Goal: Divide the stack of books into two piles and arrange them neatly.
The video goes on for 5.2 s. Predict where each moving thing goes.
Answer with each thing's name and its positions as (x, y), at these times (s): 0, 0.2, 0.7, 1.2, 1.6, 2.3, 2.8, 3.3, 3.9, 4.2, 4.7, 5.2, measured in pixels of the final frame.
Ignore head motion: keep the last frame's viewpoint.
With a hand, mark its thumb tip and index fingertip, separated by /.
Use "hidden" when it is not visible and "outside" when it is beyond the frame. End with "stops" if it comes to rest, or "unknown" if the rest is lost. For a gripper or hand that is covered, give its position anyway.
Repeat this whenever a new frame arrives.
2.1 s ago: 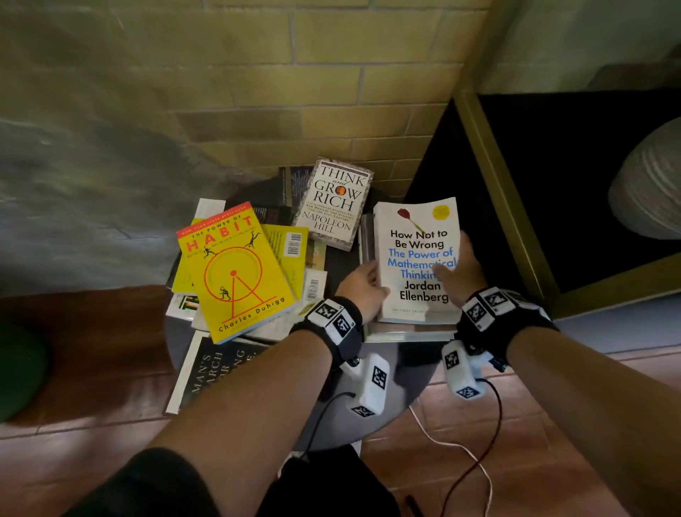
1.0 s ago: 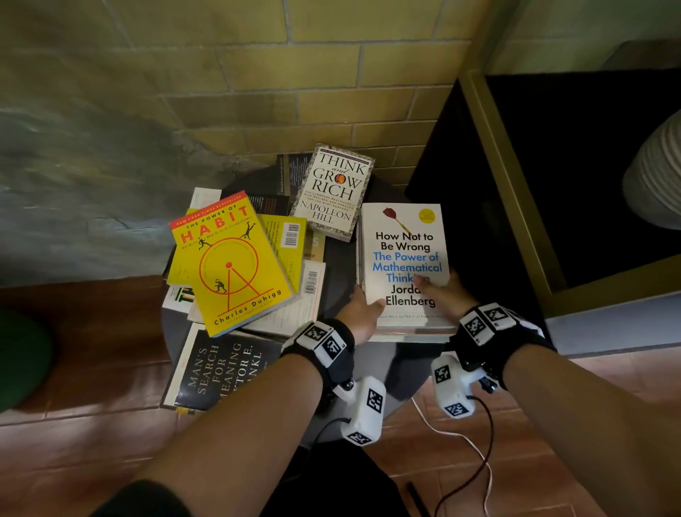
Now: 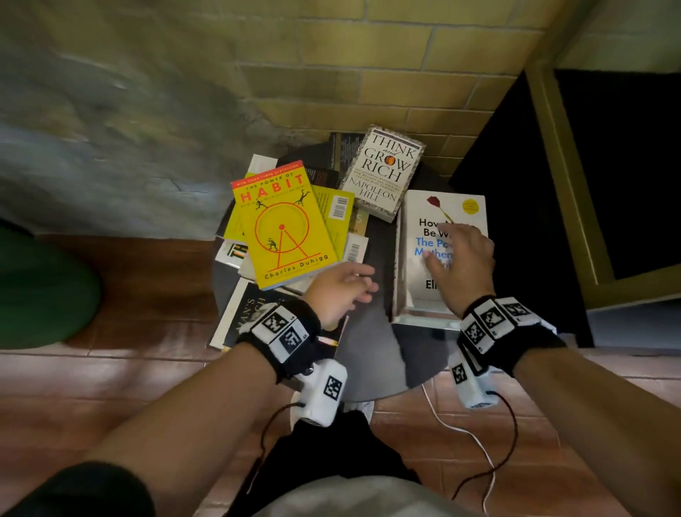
black Man's Search for Meaning book: (261, 311) (261, 311) (278, 331) (283, 333) (281, 215) (292, 213) (266, 235) hidden hidden hidden hidden hidden
cream Have a Little Faith book: hidden hidden (263, 373) (263, 373) (267, 337) (225, 293) (309, 214) (312, 207) stops
yellow The Tempest book: hidden hidden hidden hidden hidden (280, 339) (280, 339) (277, 334) (243, 352) (238, 365) (254, 353) (295, 331)
$100 Startup book with red bicycle: hidden hidden hidden hidden hidden hidden (214, 296) (214, 296) (214, 296) (239, 337) (280, 306) (394, 250)
left hand: (363, 284)/(371, 276) (294, 282)/(302, 279) (269, 334)/(241, 322) (249, 339)/(240, 326) (255, 336)/(235, 322) (196, 285)/(197, 277) (254, 239)/(246, 229) (267, 333)/(229, 331) (231, 355)/(224, 331) (229, 375)/(233, 337) (241, 355)/(241, 343) (280, 314)/(262, 314)
right hand: (425, 252)/(438, 228) (364, 280)/(368, 273) (318, 339)/(330, 300) (338, 321)/(331, 304) (340, 224)/(340, 213) (334, 233)/(350, 222) (317, 230)/(349, 210) (321, 233)/(343, 202) (311, 301)/(322, 300) (300, 343)/(303, 312) (358, 288)/(352, 277) (439, 239)/(435, 226)

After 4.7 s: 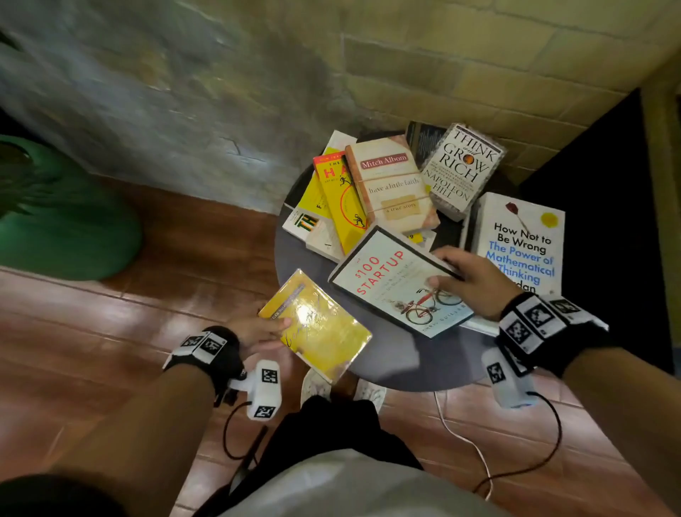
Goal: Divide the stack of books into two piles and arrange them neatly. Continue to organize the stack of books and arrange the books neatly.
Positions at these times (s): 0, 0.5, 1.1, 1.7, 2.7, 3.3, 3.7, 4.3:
cream Have a Little Faith book: (392, 187) (392, 187) (392, 187) (392, 187) (392, 187) (391, 188) (397, 197) (476, 145)
yellow The Tempest book: (315, 325) (359, 311) (380, 298) stops
$100 Startup book with red bicycle: (402, 281) (503, 246) (564, 253) (549, 255) (538, 260) (530, 252) stops
yellow The Power of Habit book: (344, 203) (344, 203) (344, 203) (344, 203) (344, 203) (355, 208) (357, 212) (428, 150)
left hand: (292, 325)/(290, 314) (335, 293)/(316, 290) (493, 278)/(483, 261) (488, 288)/(486, 250) (484, 278)/(470, 248) (351, 235)/(340, 242) (363, 240)/(348, 243) (435, 148)/(403, 156)
right hand: (427, 280)/(424, 268) (520, 245)/(518, 231) (566, 259)/(568, 241) (555, 280)/(568, 256) (540, 264)/(567, 228) (415, 209)/(428, 212) (402, 225)/(404, 227) (459, 180)/(451, 178)

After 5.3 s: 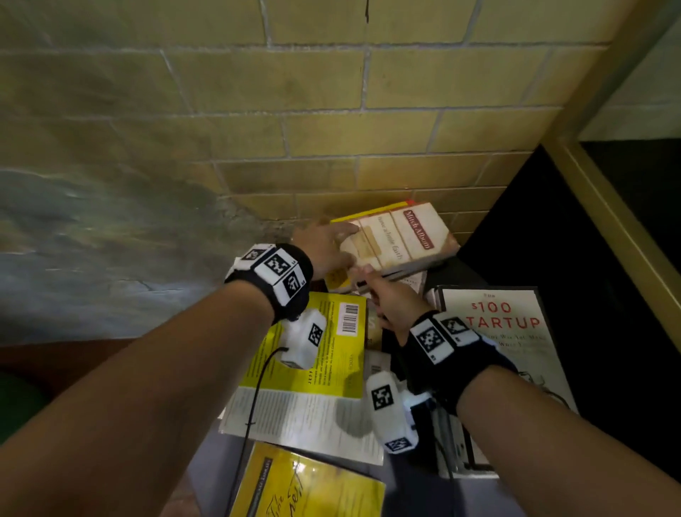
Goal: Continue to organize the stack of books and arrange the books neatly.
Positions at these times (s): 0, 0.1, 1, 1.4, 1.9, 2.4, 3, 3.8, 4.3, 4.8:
yellow The Power of Habit book: (351, 216) (342, 219) (323, 249) stops
yellow A Thousand Brains book: (314, 350) (314, 350) (289, 342) (261, 326) (252, 355) (253, 358) (227, 356) (234, 369) (239, 376) (281, 260)
white The Black Swan book: (314, 419) (314, 419) (314, 419) (314, 419) (328, 402) (331, 411) (363, 333) (292, 357) (287, 352) (335, 346)
left hand: (356, 258)/(355, 225) (358, 262)/(350, 224) (261, 298)/(224, 272) (240, 305)/(219, 282) (214, 346)/(219, 337) (240, 367)/(224, 344) (207, 360)/(204, 333) (250, 338)/(266, 327) (263, 351)/(256, 329) (296, 352)/(285, 307)
right hand: (361, 259)/(351, 279) (372, 262)/(363, 281) (326, 318)/(331, 300) (279, 408)/(268, 374) (332, 401)/(349, 343) (336, 410)/(359, 351) (397, 292)/(396, 262) (303, 420)/(258, 418) (290, 357)/(311, 314) (339, 355)/(347, 309)

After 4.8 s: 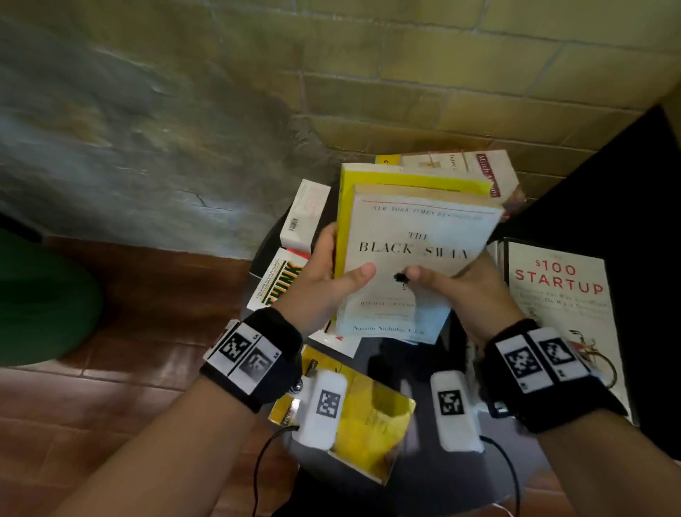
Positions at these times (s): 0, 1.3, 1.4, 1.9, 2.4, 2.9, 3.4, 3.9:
yellow A Thousand Brains book: (367, 179) (478, 230) (477, 227) (658, 107) (514, 278) (507, 284) (505, 274) (502, 279)
white The Black Swan book: (410, 267) (459, 279) (458, 274) (615, 244) (595, 317) (589, 326) (581, 322) (577, 319)
left hand: (366, 268)/(360, 227) (420, 276)/(421, 241) (421, 274)/(422, 244) (577, 227)/(532, 202) (570, 292)/(544, 302) (573, 300)/(535, 300) (553, 315)/(508, 283) (543, 311)/(490, 288)
right hand: (410, 277)/(419, 240) (450, 302)/(477, 275) (454, 297)/(488, 268) (659, 257)/outside (632, 304)/(611, 299) (614, 314)/(612, 305) (610, 315)/(599, 305) (619, 304)/(607, 297)

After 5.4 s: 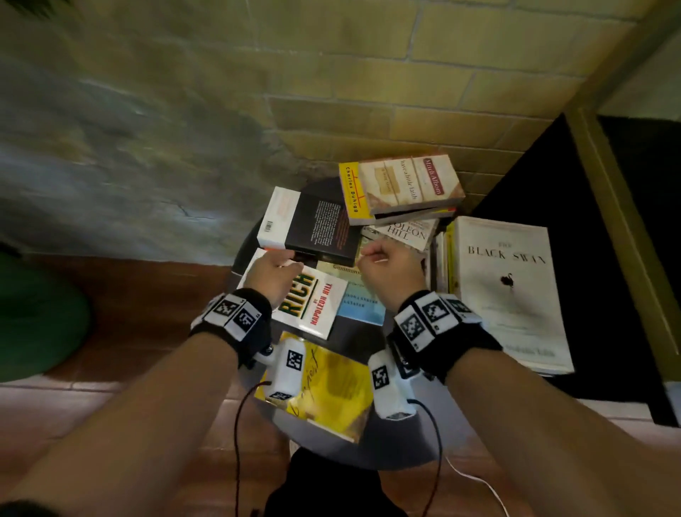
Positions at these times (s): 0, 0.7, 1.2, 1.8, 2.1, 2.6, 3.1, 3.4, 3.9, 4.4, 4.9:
yellow The Tempest book: (319, 386) (319, 386) (319, 386) (313, 375) (306, 351) (274, 339) (302, 260) (326, 266) (323, 252) hidden hidden
white Think & Grow Rich book with green lettering: (298, 295) (283, 293) (313, 279) (347, 285) (350, 277) (317, 337) (309, 306) (317, 303) (315, 299) (296, 290) (293, 290)
left hand: (309, 267)/(301, 260) (276, 284)/(256, 279) (282, 299)/(269, 283) (304, 367)/(297, 334) (293, 334)/(284, 296) (303, 289)/(305, 281) (313, 285)/(296, 239) (316, 313)/(317, 272) (322, 323)/(319, 291) (304, 309)/(313, 292) (306, 310)/(315, 291)
right hand: (358, 258)/(359, 255) (306, 302)/(326, 275) (334, 285)/(347, 279) (366, 289)/(376, 286) (379, 276)/(380, 273) (344, 318)/(341, 313) (323, 316)/(341, 292) (321, 318)/(342, 284) (327, 316)/(337, 299) (373, 194)/(390, 212) (382, 205)/(406, 209)

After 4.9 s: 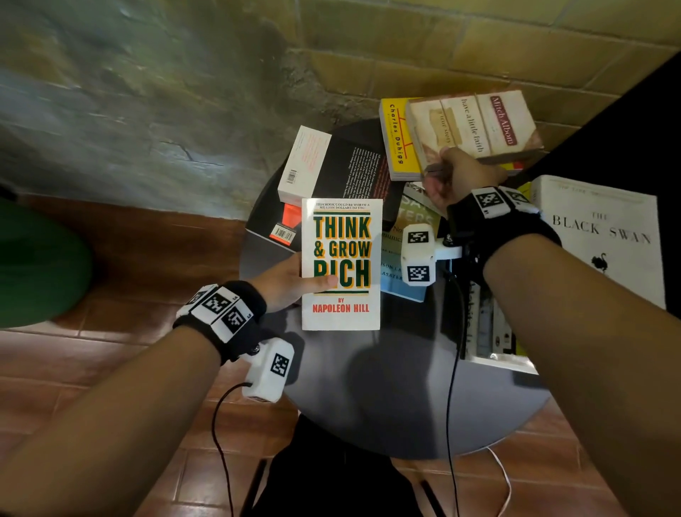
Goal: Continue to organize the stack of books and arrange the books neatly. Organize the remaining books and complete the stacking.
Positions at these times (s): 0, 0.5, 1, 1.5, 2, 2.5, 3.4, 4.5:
black Man's Search for Meaning book: hidden hidden hidden hidden (344, 260) (355, 342) (323, 323) (385, 439)
cream Have a Little Faith book: (473, 129) (480, 138) (488, 146) (430, 220) (398, 294) (457, 315) (372, 335) (390, 382)
white Think & Grow Rich book with green lettering: (342, 264) (343, 265) (342, 266) (355, 341) outside outside hidden hidden
left hand: (339, 281)/(349, 259) (339, 282)/(348, 260) (338, 281)/(345, 258) (350, 332)/(347, 322) (336, 287)/(353, 300) (313, 339)/(302, 348) (346, 317)/(338, 310) (353, 375)/(344, 335)
right hand: (438, 156)/(464, 163) (457, 141)/(447, 163) (475, 158)/(480, 166) (433, 240)/(431, 224) (401, 314)/(411, 286) (472, 312)/(479, 304) (373, 333)/(388, 306) (396, 382)/(402, 355)

